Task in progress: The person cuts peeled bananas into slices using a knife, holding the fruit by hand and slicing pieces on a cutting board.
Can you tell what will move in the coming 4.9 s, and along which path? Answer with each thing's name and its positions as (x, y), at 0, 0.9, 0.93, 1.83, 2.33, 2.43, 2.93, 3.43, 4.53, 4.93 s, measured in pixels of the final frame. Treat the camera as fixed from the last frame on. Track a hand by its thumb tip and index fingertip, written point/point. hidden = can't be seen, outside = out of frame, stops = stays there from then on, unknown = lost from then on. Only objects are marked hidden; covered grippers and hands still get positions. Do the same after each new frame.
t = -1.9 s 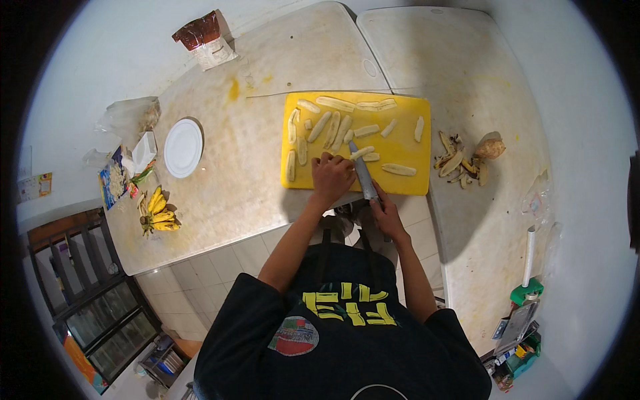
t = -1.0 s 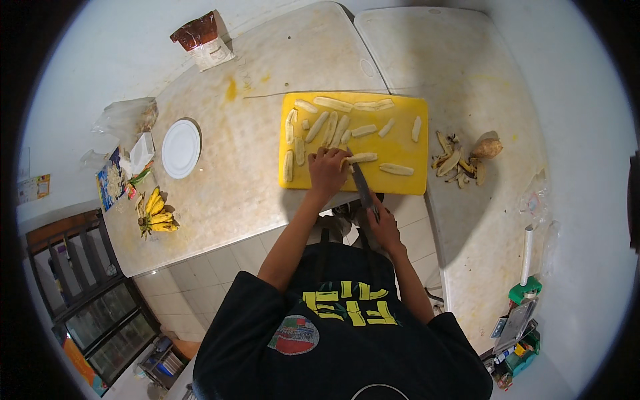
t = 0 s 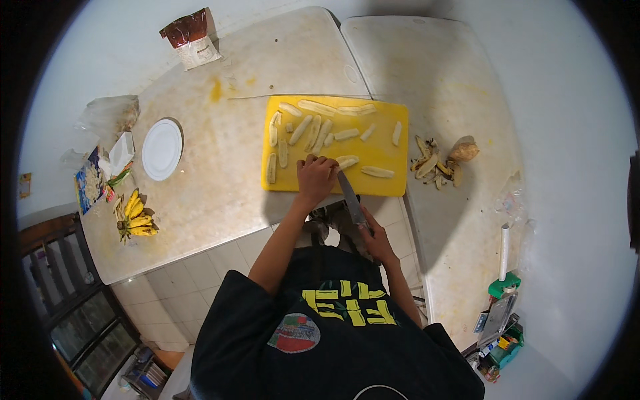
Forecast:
large kitchen knife: (353, 203) (377, 196) (377, 197) (360, 211) (373, 230) (373, 235) (365, 206) (370, 214) (394, 125) (392, 169)
peeled banana slice: (347, 164) (381, 151) stops
left hand: (334, 171)/(334, 165) (339, 168)/(346, 159) (344, 167)/(350, 157) (284, 171)/(278, 155) (319, 204)/(310, 177) (318, 206)/(308, 178) (335, 214)/(336, 186) (331, 250)/(327, 224) (341, 182)/(339, 152) (351, 175)/(352, 143)
right hand: (361, 225)/(363, 203) (377, 209)/(381, 191) (377, 210)/(380, 192) (367, 240)/(375, 216) (372, 239)/(376, 223) (372, 242)/(375, 225) (375, 238)/(377, 222) (373, 236)/(381, 228) (392, 147)/(396, 141) (394, 190)/(397, 184)

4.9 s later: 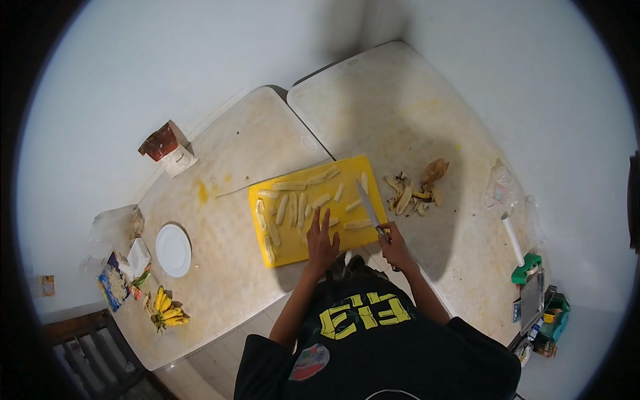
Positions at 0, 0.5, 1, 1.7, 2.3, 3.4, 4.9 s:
large kitchen knife: (372, 215) (378, 216) (383, 204) (390, 212) (397, 242) (378, 257) (386, 264)
left hand: (337, 234)/(328, 208) (330, 255)/(319, 231) (338, 269)/(330, 247) (330, 272)/(320, 253) (323, 251)/(338, 235) (303, 260)/(349, 237) (358, 257)/(327, 219)
right hand: (380, 233)/(381, 226) (391, 234)/(387, 242) (383, 230)/(391, 212) (392, 235)/(398, 218) (399, 261)/(402, 244) (392, 278)/(387, 266) (407, 293)/(393, 272)

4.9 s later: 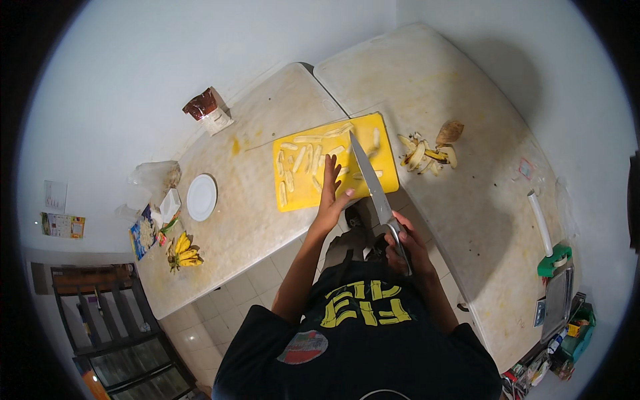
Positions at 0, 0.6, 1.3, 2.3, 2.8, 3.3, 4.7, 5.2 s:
large kitchen knife: (380, 200) (376, 195) (392, 192) (404, 181) (379, 116) (382, 127) (413, 179) (369, 209)
left hand: (352, 190)/(328, 155) (303, 175)/(337, 154) (347, 205)/(308, 157) (360, 230)/(341, 195) (353, 235)/(333, 203) (341, 230)/(318, 204) (296, 202)/(328, 181) (355, 214)/(355, 168)
right hand: (400, 235)/(389, 213) (391, 226)/(391, 206) (403, 227)/(402, 207) (397, 207)/(401, 194) (382, 140)/(380, 123) (392, 151)/(388, 136) (419, 203)/(417, 200) (384, 242)/(373, 243)

